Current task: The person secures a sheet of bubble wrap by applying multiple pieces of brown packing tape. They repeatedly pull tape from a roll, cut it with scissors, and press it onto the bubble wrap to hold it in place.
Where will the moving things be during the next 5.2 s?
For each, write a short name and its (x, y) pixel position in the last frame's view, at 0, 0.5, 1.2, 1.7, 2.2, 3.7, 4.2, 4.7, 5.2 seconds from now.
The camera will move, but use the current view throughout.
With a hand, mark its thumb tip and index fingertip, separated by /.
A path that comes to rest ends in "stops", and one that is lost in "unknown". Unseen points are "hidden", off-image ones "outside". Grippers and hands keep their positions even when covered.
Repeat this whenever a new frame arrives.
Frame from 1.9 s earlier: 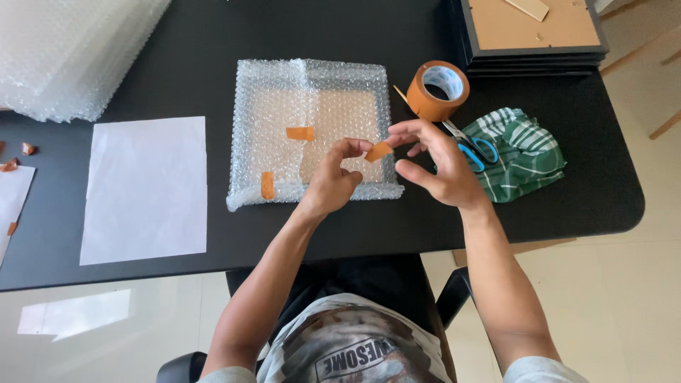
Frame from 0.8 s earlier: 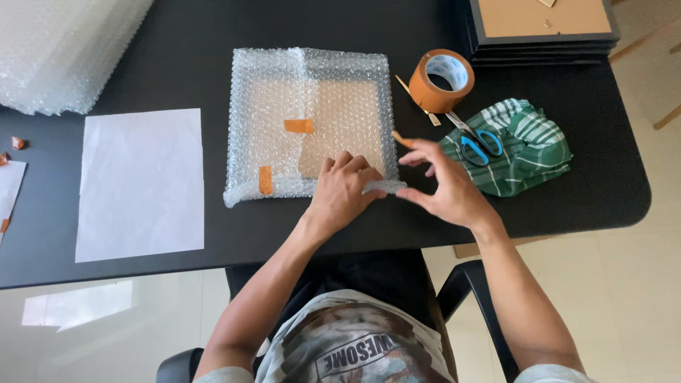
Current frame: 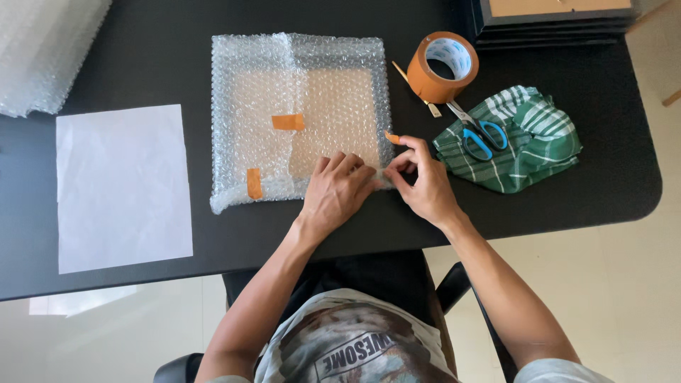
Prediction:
bubble-wrapped picture frame: (300, 118) (299, 119) (297, 120) (298, 120) (300, 121) (293, 143) (306, 155) stops
short strip of brown tape: (393, 138) (396, 162) (384, 164) (383, 168) (382, 164) (362, 211) (333, 239) (306, 241) (303, 241)
left hand: (379, 183)/(370, 176) (378, 178)/(369, 177) (377, 179)/(368, 177) (374, 180)/(368, 170) (386, 173)/(375, 171) (355, 221)/(352, 217) (320, 226)/(318, 224) (291, 234)/(283, 211) (279, 222)/(235, 192)
right hand: (385, 172)/(396, 142) (397, 164)/(402, 156) (381, 177)/(385, 153) (375, 152)/(394, 120) (384, 157)/(393, 136) (334, 91)/(342, 55) (338, 96)/(352, 98) (352, 105)/(368, 114) (348, 98)/(362, 104)

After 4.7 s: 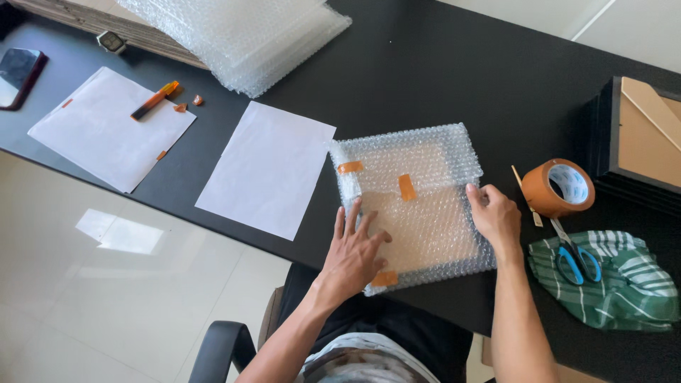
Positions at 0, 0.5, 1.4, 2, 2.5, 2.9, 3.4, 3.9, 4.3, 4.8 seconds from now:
bubble-wrapped picture frame: (413, 206) (416, 206) (422, 162) (419, 154) (421, 149) stops
short strip of brown tape: (384, 279) (382, 278) (363, 184) (352, 127) (365, 102) stops
left hand: (383, 266)/(386, 244) (377, 251)/(356, 211) (366, 128)/(377, 103) (395, 221)/(399, 216) (401, 202)/(396, 197) (408, 207)/(406, 183) (398, 194)/(396, 202) (370, 201)/(375, 197) (354, 202)/(342, 177) (344, 195)/(346, 179)
right hand: (468, 187)/(475, 200) (468, 181)/(474, 190) (508, 179)/(494, 215) (488, 211)/(485, 188) (456, 214)/(461, 201) (450, 204)/(451, 188) (457, 202)/(453, 193) (481, 212)/(479, 203) (484, 203)/(497, 186) (490, 207)/(493, 199)

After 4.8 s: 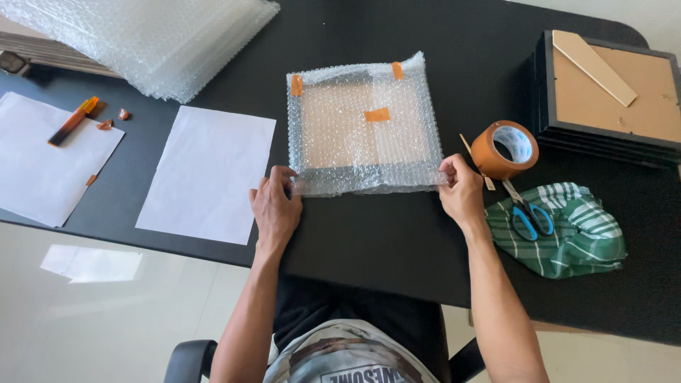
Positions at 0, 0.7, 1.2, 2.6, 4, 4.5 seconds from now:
roll of brown packing tape: (504, 150) (504, 150) (504, 150) (504, 150) (322, 143) (318, 141)
left hand: (294, 192)/(292, 176) (298, 198)/(303, 185) (300, 199)/(305, 191) (313, 190)/(314, 183) (313, 189)/(304, 184) (287, 163)/(281, 143)
right hand: (443, 181)/(443, 172) (367, 203)/(362, 186) (340, 190)/(335, 183) (331, 186)/(332, 182) (311, 176)/(322, 160) (305, 164)/(312, 153)

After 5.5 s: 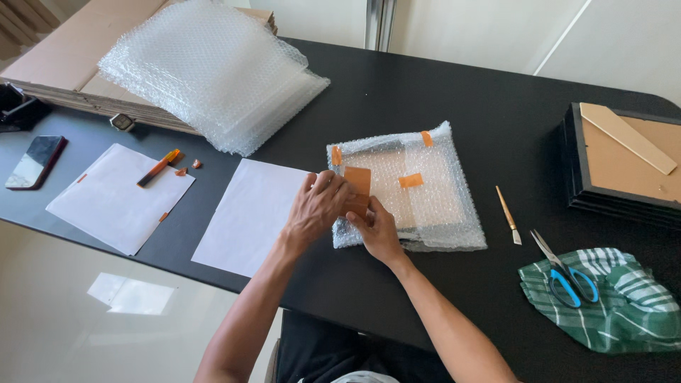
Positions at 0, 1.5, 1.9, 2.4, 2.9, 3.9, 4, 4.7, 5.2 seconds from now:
blue-handled scissors: (563, 270) (563, 270) (563, 270) (563, 270) (563, 270) (559, 264) (559, 265) (464, 221) (408, 182)
left hand: (339, 192)/(344, 192) (358, 200)/(355, 199) (351, 197)/(351, 191) (348, 200)/(351, 198) (355, 210)/(355, 199) (357, 196)/(369, 173) (355, 189)/(364, 168) (359, 191)/(363, 167) (354, 191)/(363, 162)
right hand: (342, 212)/(350, 208) (348, 211)/(354, 211) (346, 210)/(353, 210) (346, 206)/(351, 206) (352, 211)/(358, 207) (571, 278)/(569, 274) (560, 283)/(568, 269) (473, 236)/(472, 199) (413, 206)/(413, 169)

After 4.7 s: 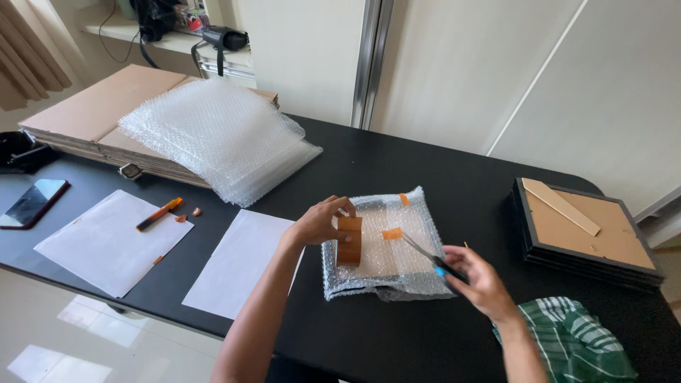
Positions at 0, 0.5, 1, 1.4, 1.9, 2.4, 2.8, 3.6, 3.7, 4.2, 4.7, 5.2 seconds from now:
blue-handled scissors: (437, 263) (392, 231) (380, 223) (379, 225) (379, 224) (379, 225) (377, 225) (384, 226) (383, 226) (381, 225) (418, 203) (490, 263)
left hand: (348, 240)/(353, 219) (345, 238)/(354, 215) (346, 236)/(353, 213) (346, 236)/(354, 213) (348, 235)/(356, 212) (347, 235)/(354, 213) (346, 235)/(354, 212) (346, 234)/(353, 212) (346, 234)/(353, 212) (348, 234)/(354, 209) stops
right hand: (446, 280)/(443, 250) (395, 254)/(393, 223) (382, 242)/(378, 215) (381, 242)/(377, 216) (380, 246)/(376, 217) (380, 243)/(377, 219) (380, 245)/(376, 217) (385, 243)/(383, 218) (383, 243)/(382, 219) (384, 242)/(381, 218) (413, 220)/(422, 198) (487, 269)/(496, 266)

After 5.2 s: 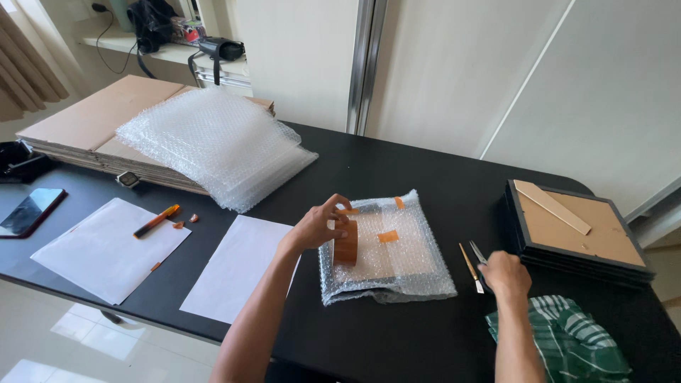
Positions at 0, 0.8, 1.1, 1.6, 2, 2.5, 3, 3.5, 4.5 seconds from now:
roll of brown packing tape: (345, 243) (344, 244) (347, 246) (348, 246) (346, 247) (346, 246) (345, 249) (345, 248) (371, 242)
short strip of brown tape: (348, 212) (364, 212) (382, 191) (359, 191) (355, 196) (361, 183) (357, 186) (359, 188) (425, 206)
left hand: (344, 239)/(352, 210) (342, 239)/(352, 207) (347, 240)/(353, 200) (345, 245)/(343, 203) (341, 231)/(339, 229) (339, 229)/(333, 230) (342, 238)/(340, 229) (342, 238)/(337, 228) (363, 243)/(347, 218)
right hand: (482, 270)/(491, 267) (374, 215)/(377, 215) (370, 227)/(384, 202) (356, 230)/(361, 201) (353, 228)/(358, 206) (350, 229)/(363, 196) (347, 231)/(355, 198) (346, 231)/(356, 200) (380, 251)/(420, 215)

